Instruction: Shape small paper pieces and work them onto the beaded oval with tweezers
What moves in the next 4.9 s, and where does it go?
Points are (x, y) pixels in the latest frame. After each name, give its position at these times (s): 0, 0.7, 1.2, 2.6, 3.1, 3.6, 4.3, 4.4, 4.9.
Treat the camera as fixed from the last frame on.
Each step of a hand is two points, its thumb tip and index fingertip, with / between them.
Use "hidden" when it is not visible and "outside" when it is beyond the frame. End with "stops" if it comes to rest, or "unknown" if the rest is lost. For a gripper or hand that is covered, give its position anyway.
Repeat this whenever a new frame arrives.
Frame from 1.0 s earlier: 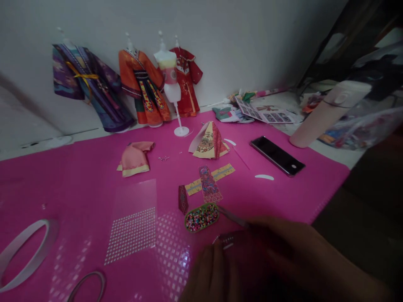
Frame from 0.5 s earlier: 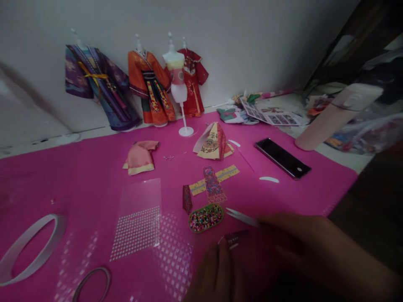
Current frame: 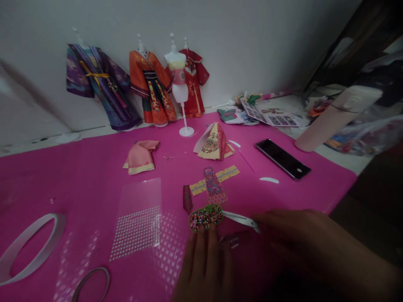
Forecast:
small scissors with silver blades and red handles: (254, 225) (249, 225) (239, 228) (236, 228) (240, 228) (245, 227) (248, 229) (248, 229) (249, 232)
right hand: (270, 236)/(260, 243) (266, 232)/(254, 241) (254, 237)/(243, 241) (252, 232)/(240, 237) unknown

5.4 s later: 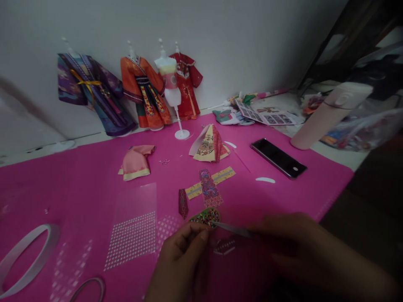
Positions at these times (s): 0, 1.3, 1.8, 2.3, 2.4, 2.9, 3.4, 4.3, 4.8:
small scissors with silver blades and red handles: (249, 232) (249, 232) (246, 233) (248, 232) (248, 231) (249, 231) (239, 227) (233, 225) (231, 225)
left hand: (213, 231)/(211, 237) (203, 220)/(202, 236) (206, 222)/(208, 234) (198, 220)/(199, 232) (196, 221)/(197, 234) (193, 220)/(195, 226) (197, 242)/(203, 213) (193, 236)/(201, 212) (193, 235)/(201, 213)
right hand: (277, 253)/(257, 258) (274, 253)/(259, 256) (271, 254)/(248, 251) unknown

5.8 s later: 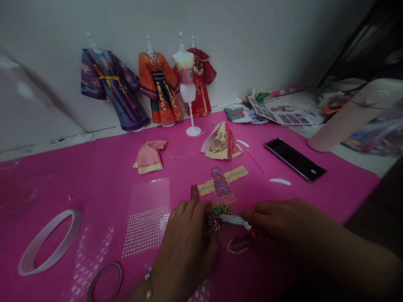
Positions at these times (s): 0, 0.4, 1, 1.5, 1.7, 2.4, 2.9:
small scissors with silver blades and red handles: (246, 224) (244, 224) (243, 225) (246, 223) (256, 223) (269, 230) (281, 236)
left hand: (208, 228)/(215, 208) (207, 230)/(215, 209) (207, 229)/(214, 209) (209, 230)/(215, 208) (214, 222)/(216, 214) (215, 237)/(230, 232) (252, 265)/(244, 271)
right hand: (260, 225)/(252, 230) (258, 225)/(245, 226) (254, 226)/(242, 225) (259, 227)/(245, 225) (272, 229)/(250, 224) unknown

